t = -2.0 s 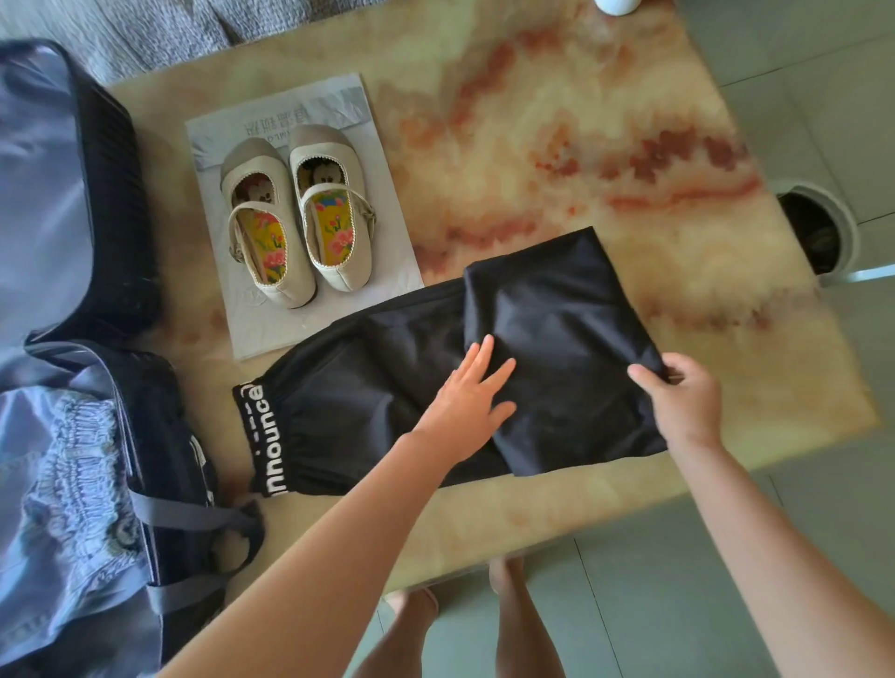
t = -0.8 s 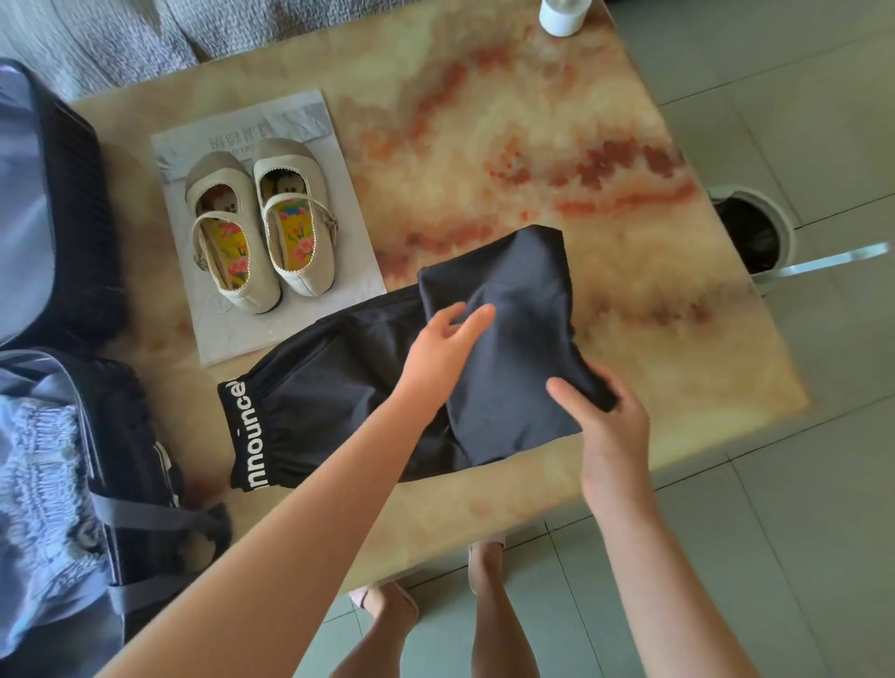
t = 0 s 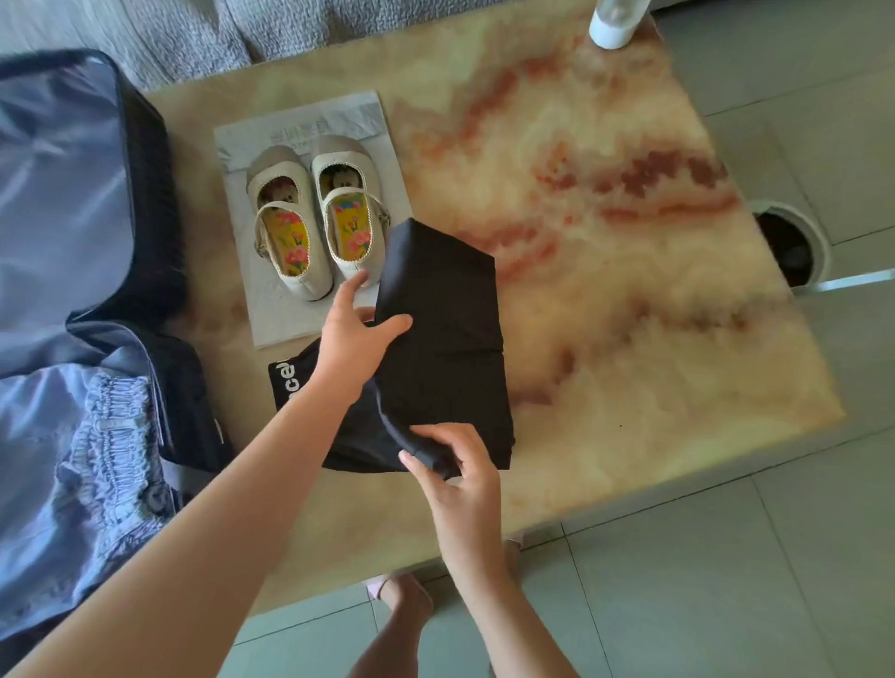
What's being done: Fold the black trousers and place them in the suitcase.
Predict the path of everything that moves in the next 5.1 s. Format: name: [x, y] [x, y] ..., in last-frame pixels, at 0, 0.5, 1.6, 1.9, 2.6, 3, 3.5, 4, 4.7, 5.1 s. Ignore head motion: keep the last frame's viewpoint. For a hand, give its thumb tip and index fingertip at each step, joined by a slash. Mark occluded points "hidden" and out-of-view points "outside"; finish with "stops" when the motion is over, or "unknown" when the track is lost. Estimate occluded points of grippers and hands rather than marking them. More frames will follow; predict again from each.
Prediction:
black trousers: [427, 356] [374, 386] [390, 407] [404, 407] [402, 419] [404, 411] [405, 418] [394, 438] [64, 474] outside
left hand: [410, 311]/[367, 267] [309, 370]/[282, 334] [308, 437]/[312, 441] [305, 348]/[288, 330] [326, 314]/[328, 329] [291, 332]/[289, 342] [351, 420]/[307, 379] [343, 452]/[322, 385] outside outside
right hand: [404, 452]/[413, 435] [317, 493]/[316, 471] [469, 364]/[473, 355] [489, 368]/[501, 361] [463, 335]/[467, 324] [473, 320]/[494, 303] [471, 417]/[497, 346] [452, 441]/[465, 379] [187, 444]/[174, 344] outside

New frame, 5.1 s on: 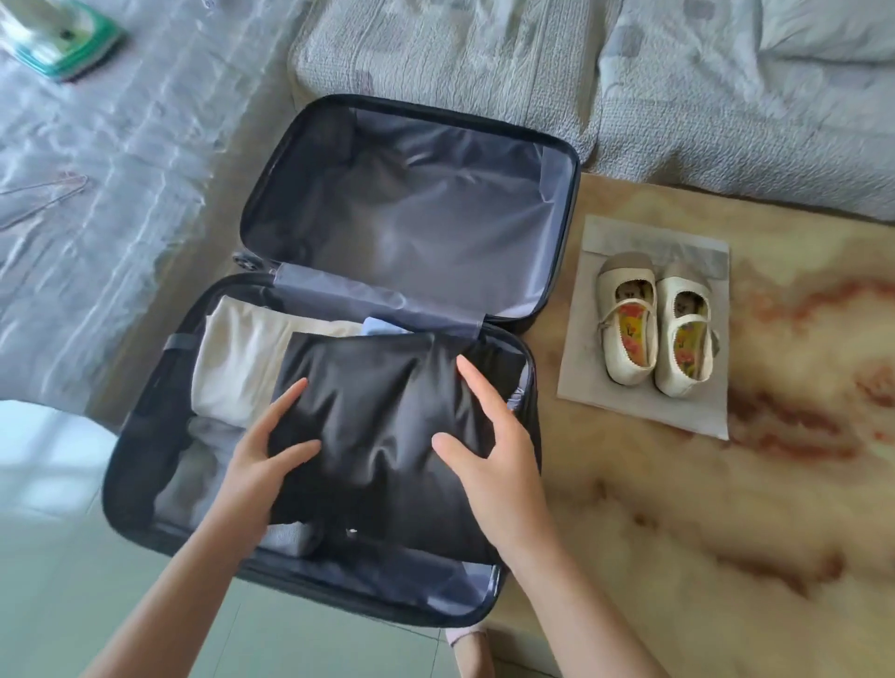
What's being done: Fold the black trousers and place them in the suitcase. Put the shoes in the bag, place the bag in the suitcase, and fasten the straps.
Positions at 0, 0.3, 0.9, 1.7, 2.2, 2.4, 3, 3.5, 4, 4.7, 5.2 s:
black trousers: [392, 440] [278, 413] [408, 423] [413, 428] [417, 428] [416, 431] [396, 426] stops
white strap shoe: [628, 319] [628, 319] [628, 319] [628, 319] [628, 319] [628, 319] [628, 319] [625, 318] [625, 321] [603, 477] [598, 513]
white strap shoe: [684, 330] [684, 330] [684, 330] [684, 330] [684, 330] [684, 330] [684, 330] [681, 330] [681, 334] [682, 513] [682, 531]
left hand: [319, 446]/[309, 381] [233, 455]/[216, 391] [343, 432]/[341, 373] [389, 483]/[376, 405] [404, 455]/[381, 380] [403, 447]/[389, 376] [593, 380]/[600, 345] [632, 347]/[597, 345] [624, 364]/[609, 350] [609, 556]/[596, 523] [594, 592]/[576, 553]
right hand: [441, 434]/[457, 354] [313, 422]/[309, 326] [480, 432]/[488, 377] [418, 512]/[460, 400] [426, 478]/[467, 373] [423, 476]/[466, 370] [709, 367]/[722, 359] [684, 371]/[690, 367] [687, 386]/[697, 372] [699, 603]/[707, 571] [689, 615]/[699, 586]

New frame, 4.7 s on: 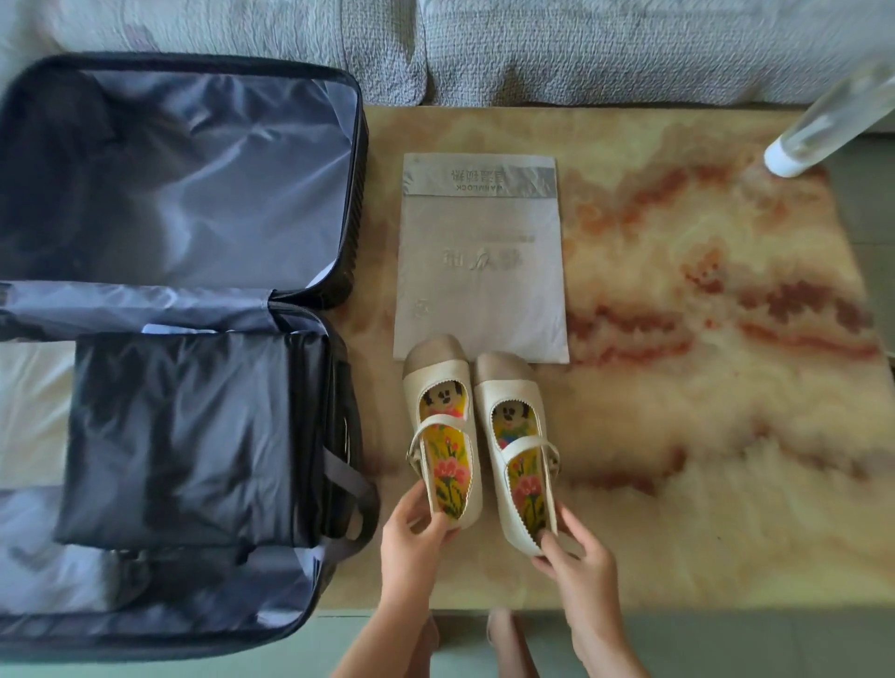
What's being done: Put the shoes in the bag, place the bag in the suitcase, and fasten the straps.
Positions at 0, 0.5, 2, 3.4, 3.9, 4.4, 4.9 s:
white strap shoe: [443, 433] [450, 469] stops
left hand: [446, 515]/[436, 483] [443, 552]/[429, 516] [425, 368]/[434, 347] [418, 361]/[431, 341] [425, 359]/[433, 335] [443, 329]/[448, 318] [451, 335]/[457, 331]
right hand: [538, 537]/[550, 501] [538, 548]/[551, 515] [534, 336]/[553, 321] [542, 354]/[531, 347] [553, 348]/[554, 342] [566, 312]/[570, 317] [574, 324]/[574, 319]

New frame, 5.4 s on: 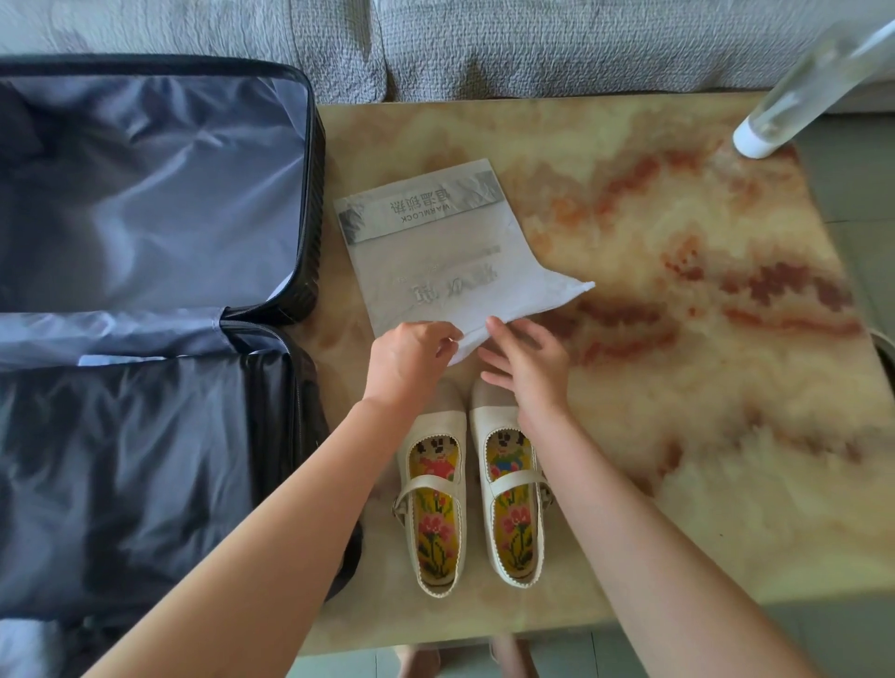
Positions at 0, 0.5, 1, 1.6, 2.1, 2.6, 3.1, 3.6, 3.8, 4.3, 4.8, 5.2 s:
white strap shoe: [508, 484] [508, 484] [508, 484] [551, 484] [563, 464] [535, 419] [511, 401] [510, 388] [508, 374] [492, 322] [476, 289] [469, 292]
translucent plastic zip bag: [447, 259] [449, 271] [448, 281] [453, 287] [461, 293] [481, 313] [483, 317] [479, 312] [464, 300] [458, 301] [443, 289] [436, 289]
left hand: [448, 334]/[456, 329] [446, 321]/[459, 307] [437, 382]/[453, 299] [444, 387]/[462, 301] [448, 395]/[477, 312] [445, 420]/[503, 353] [436, 435]/[509, 373] [435, 425]/[490, 359] [429, 426]/[491, 353] [431, 427]/[488, 353] [426, 405]/[478, 341] [420, 410]/[445, 342]
right hand: [491, 324]/[506, 324] [505, 376]/[507, 371] [516, 489]/[543, 476] [587, 570]/[589, 527] [619, 542]/[618, 500] [576, 483]/[574, 450] [531, 460]/[543, 434] [517, 471]/[531, 460] [524, 443]/[539, 429] [516, 389]/[535, 372] [504, 383]/[524, 351] [432, 538]/[465, 503]

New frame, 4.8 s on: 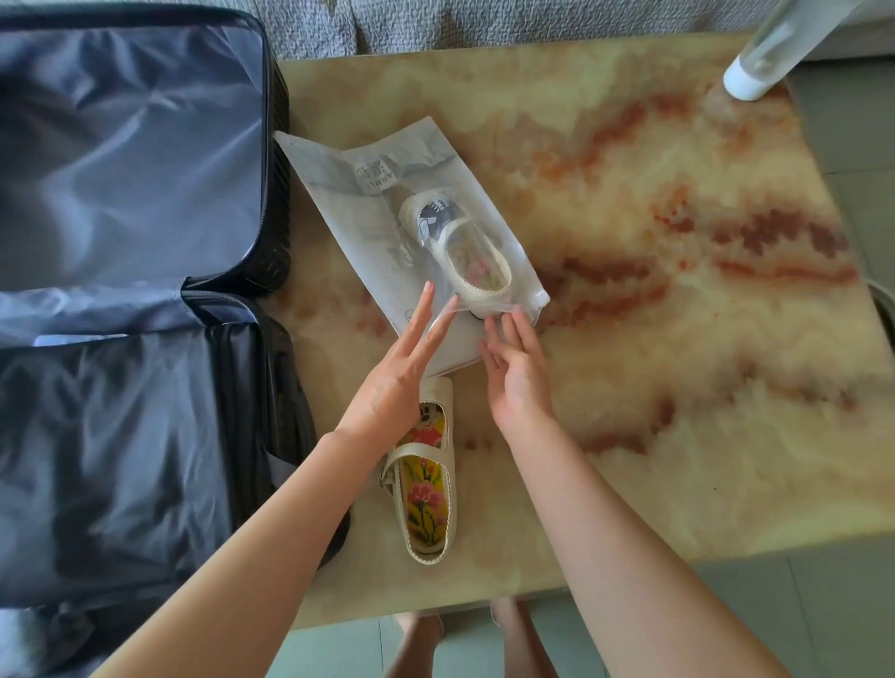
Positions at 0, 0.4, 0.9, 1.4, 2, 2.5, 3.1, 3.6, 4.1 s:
white strap shoe: [422, 464] [422, 464] [463, 470] [508, 466] [449, 387] [430, 352] [405, 318] [378, 271] [418, 299]
left hand: [407, 371]/[457, 300] [401, 377]/[422, 303] [392, 378]/[410, 298] [381, 376]/[407, 299] [380, 381]/[408, 308] [378, 378]/[409, 312] [371, 382]/[340, 326] [375, 382]/[348, 319] [371, 391]/[342, 331]
right hand: [489, 345]/[509, 312] [419, 506]/[453, 470] [522, 529]/[524, 494] [566, 536]/[567, 497] [508, 442]/[504, 409] [480, 394]/[476, 375] [441, 407]/[459, 378] [412, 367]/[429, 337] [413, 377]/[428, 341]

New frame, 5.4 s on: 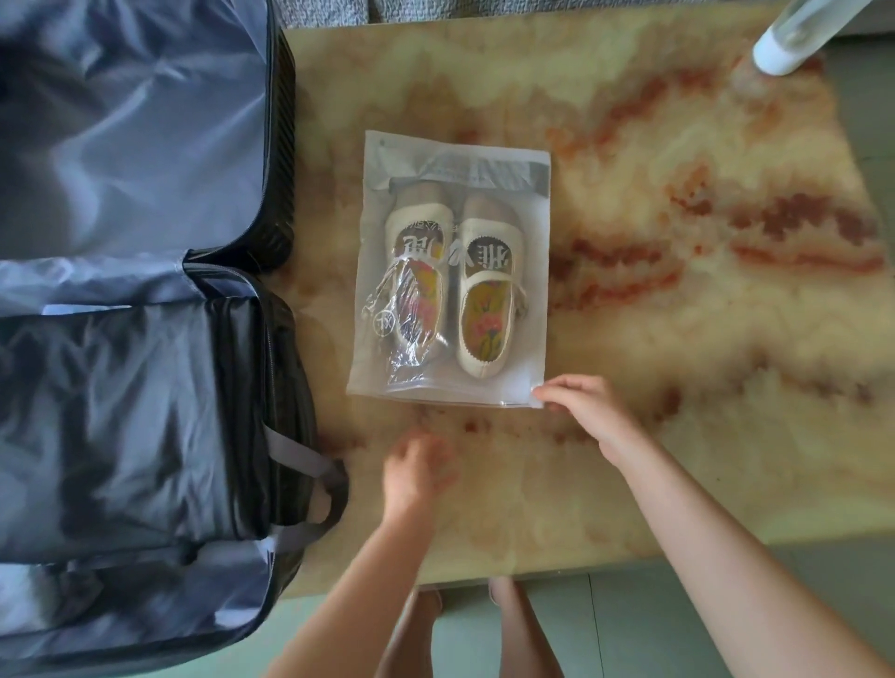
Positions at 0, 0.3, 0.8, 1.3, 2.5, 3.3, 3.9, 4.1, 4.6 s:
white strap shoe: [418, 275] [418, 275] [418, 275] [418, 275] [435, 298] [442, 309] [474, 307] [467, 278] [372, 246]
white strap shoe: [488, 287] [488, 287] [488, 287] [488, 287] [508, 301] [515, 307] [561, 276] [555, 221] outside
translucent plastic zip bag: [452, 270] [455, 273] [455, 273] [465, 278] [472, 287] [477, 292] [503, 284] [499, 263] [369, 134]
left hand: [425, 435]/[437, 433] [538, 414]/[523, 417] [542, 412]/[498, 416] [506, 397]/[466, 406] [460, 416]/[425, 424] [412, 421]/[370, 428] [417, 416]/[391, 410] [388, 391]/[380, 383] [171, 413]/[173, 429]
right hand: [533, 392]/[534, 399] [532, 398]/[529, 402] [537, 397]/[532, 397] [563, 390]/[563, 394] [465, 406]/[459, 416] [486, 413]/[492, 413] [566, 360]/[562, 363] [566, 303]/[563, 313] [541, 31]/[573, 48]

